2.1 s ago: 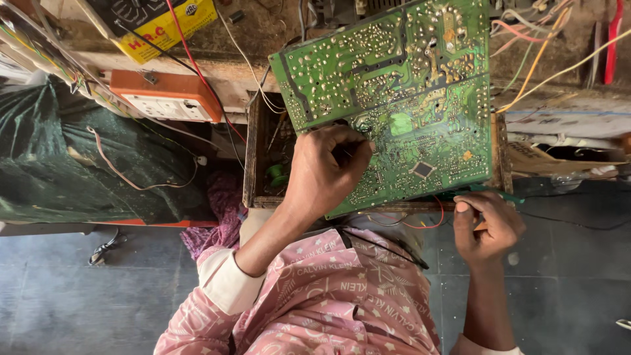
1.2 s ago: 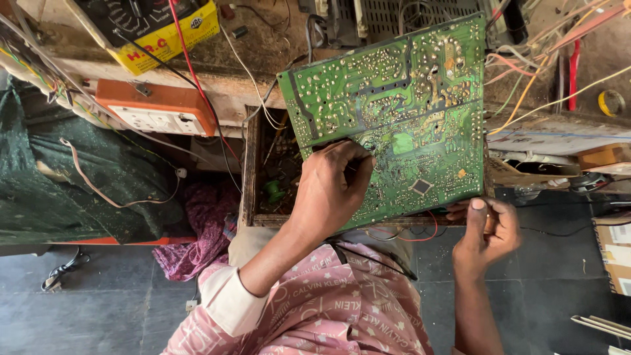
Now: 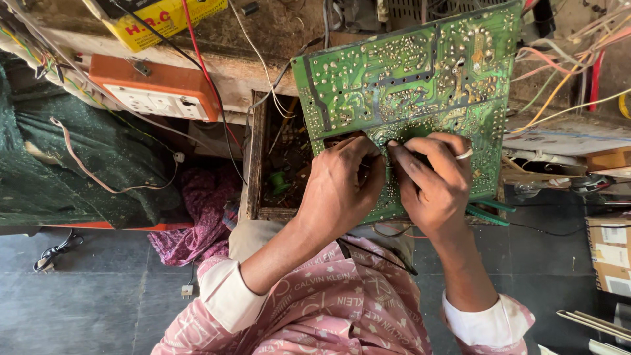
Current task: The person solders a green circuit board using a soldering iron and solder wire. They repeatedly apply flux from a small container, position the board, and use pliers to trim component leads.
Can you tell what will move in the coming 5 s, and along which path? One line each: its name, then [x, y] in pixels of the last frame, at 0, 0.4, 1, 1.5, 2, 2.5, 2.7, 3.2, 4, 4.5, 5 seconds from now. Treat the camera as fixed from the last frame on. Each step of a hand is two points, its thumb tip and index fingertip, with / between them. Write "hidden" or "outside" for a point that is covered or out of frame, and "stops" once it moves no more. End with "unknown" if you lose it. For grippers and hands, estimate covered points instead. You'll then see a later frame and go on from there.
small yellow flux tin: [626, 105] [626, 105] [626, 105] [626, 105] [626, 105] [626, 105] [626, 105] [626, 105] [626, 105] [626, 105] [529, 131]
short thin piece of wire: hidden hidden hidden [385, 147] [388, 144] [384, 144] [383, 144] [379, 151] [363, 154] [353, 155] [371, 157]
left hand: [379, 163]/[372, 161] [380, 162]/[375, 158] [380, 167]/[375, 161] [380, 165]/[376, 157] [380, 162]/[377, 159] [378, 161]/[374, 156] [377, 161]/[372, 155] [374, 160]/[367, 158] [362, 157]/[358, 155] [354, 161]/[348, 161] [370, 163]/[365, 159]
right hand: [402, 160]/[393, 142] [399, 147]/[403, 138] [398, 143]/[404, 132] [398, 139]/[405, 134] [402, 138]/[406, 129] [393, 137]/[401, 134] [392, 136]/[400, 133] [406, 137]/[413, 132] [421, 183]/[428, 176] [592, 143]/[614, 146] unknown

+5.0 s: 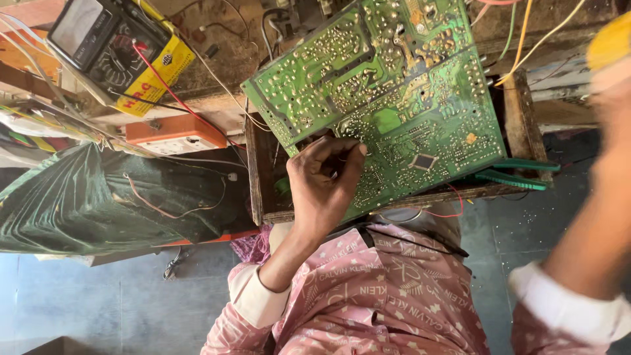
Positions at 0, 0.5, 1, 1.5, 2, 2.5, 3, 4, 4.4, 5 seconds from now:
small yellow flux tin: [552, 67] [387, 143] [388, 147] outside outside outside outside hidden hidden hidden
black-handled soldering iron: hidden hidden hidden hidden hidden hidden outside outside [602, 94] outside
short thin piece of wire: [362, 143] [374, 143] [373, 144] [364, 145] [356, 146] [356, 146] [356, 147] [364, 139] [368, 136] [365, 130]

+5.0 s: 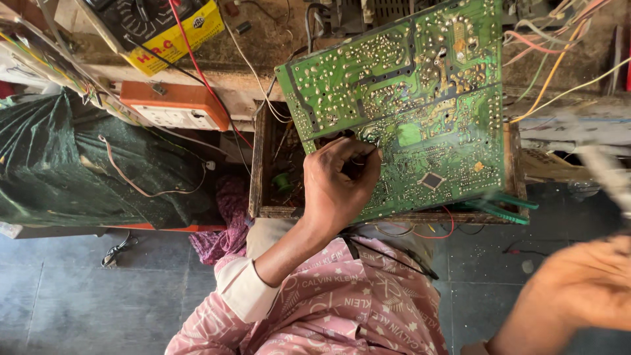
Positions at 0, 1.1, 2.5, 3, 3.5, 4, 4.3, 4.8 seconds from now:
black-handled soldering iron: [609, 177] [473, 186] [471, 190] [463, 189] stops
right hand: [610, 267]/[621, 255] [501, 212]/[506, 197] [496, 219]/[504, 206] [496, 217]/[496, 204] [499, 213]/[495, 202] [494, 212]/[493, 202] [497, 213]/[498, 201] [499, 213]/[499, 201]

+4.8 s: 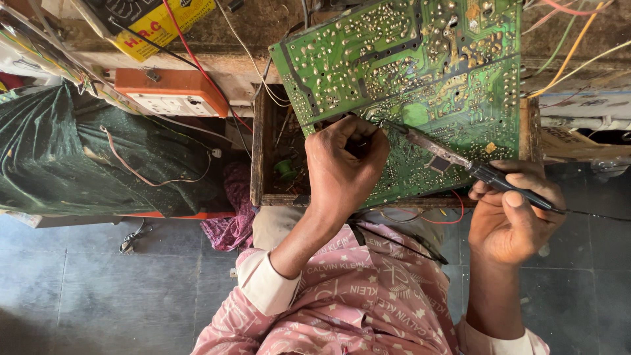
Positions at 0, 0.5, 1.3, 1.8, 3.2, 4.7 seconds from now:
black-handled soldering iron: [476, 169] [475, 168] [476, 168] [475, 169] [476, 169] [497, 171]
right hand: [514, 196]/[514, 184] [514, 196]/[514, 184] [517, 197]/[517, 183] [516, 197]/[517, 185] [517, 198]/[516, 186] [540, 203]/[541, 193]

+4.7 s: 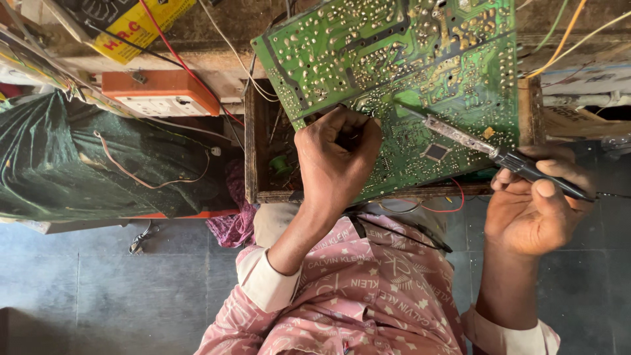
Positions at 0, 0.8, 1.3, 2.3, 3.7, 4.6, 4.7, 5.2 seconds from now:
black-handled soldering iron: [498, 155] [520, 166] [520, 180] [573, 184] hidden hidden hidden hidden
short thin piece of wire: [375, 115] [370, 119] [359, 114] [356, 139] [387, 234] [392, 240] [391, 239] [387, 238]
left hand: [372, 123]/[367, 129] [369, 124]/[357, 130] [361, 116]/[345, 127] [351, 142]/[353, 120] [379, 239]/[381, 232] [386, 257]/[388, 247] [382, 255]/[383, 247] [375, 251]/[375, 248]
right hand: [543, 186]/[544, 175] [591, 202]/[573, 183] [588, 213]/[571, 195] outside/[597, 205] [581, 167]/[597, 148] [408, 254]/[401, 242] [408, 252]/[399, 240] [399, 250]/[394, 237]

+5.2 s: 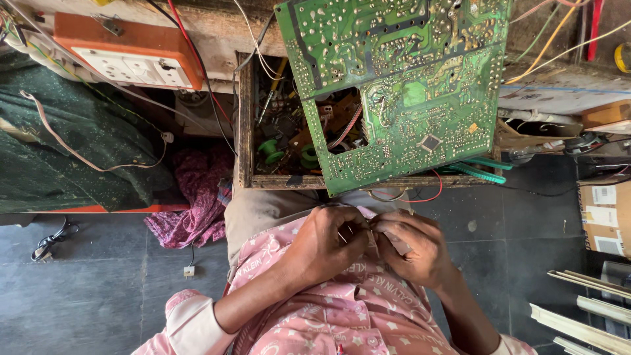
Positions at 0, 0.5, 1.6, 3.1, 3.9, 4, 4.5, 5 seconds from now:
green-handled cutting pliers: [473, 168] [473, 168] [473, 168] [473, 168] [473, 168] [467, 170] [481, 187] [389, 248]
short thin piece of wire: [371, 226] [367, 225] hidden [376, 216] [363, 207] [360, 205] [352, 197] [362, 196]
left hand: [362, 238]/[360, 235] [365, 244]/[354, 236] [365, 246]/[359, 237] [363, 211]/[366, 212] [357, 214]/[357, 214] [355, 211]/[353, 211] [347, 205]/[347, 205] [359, 203]/[359, 200]
right hand: [379, 237]/[377, 225] [371, 247]/[374, 230] [366, 260]/[368, 237] [390, 218]/[393, 209] [466, 174]/[487, 166] [456, 178]/[480, 168] [484, 199]/[491, 199] [385, 264]/[374, 247]

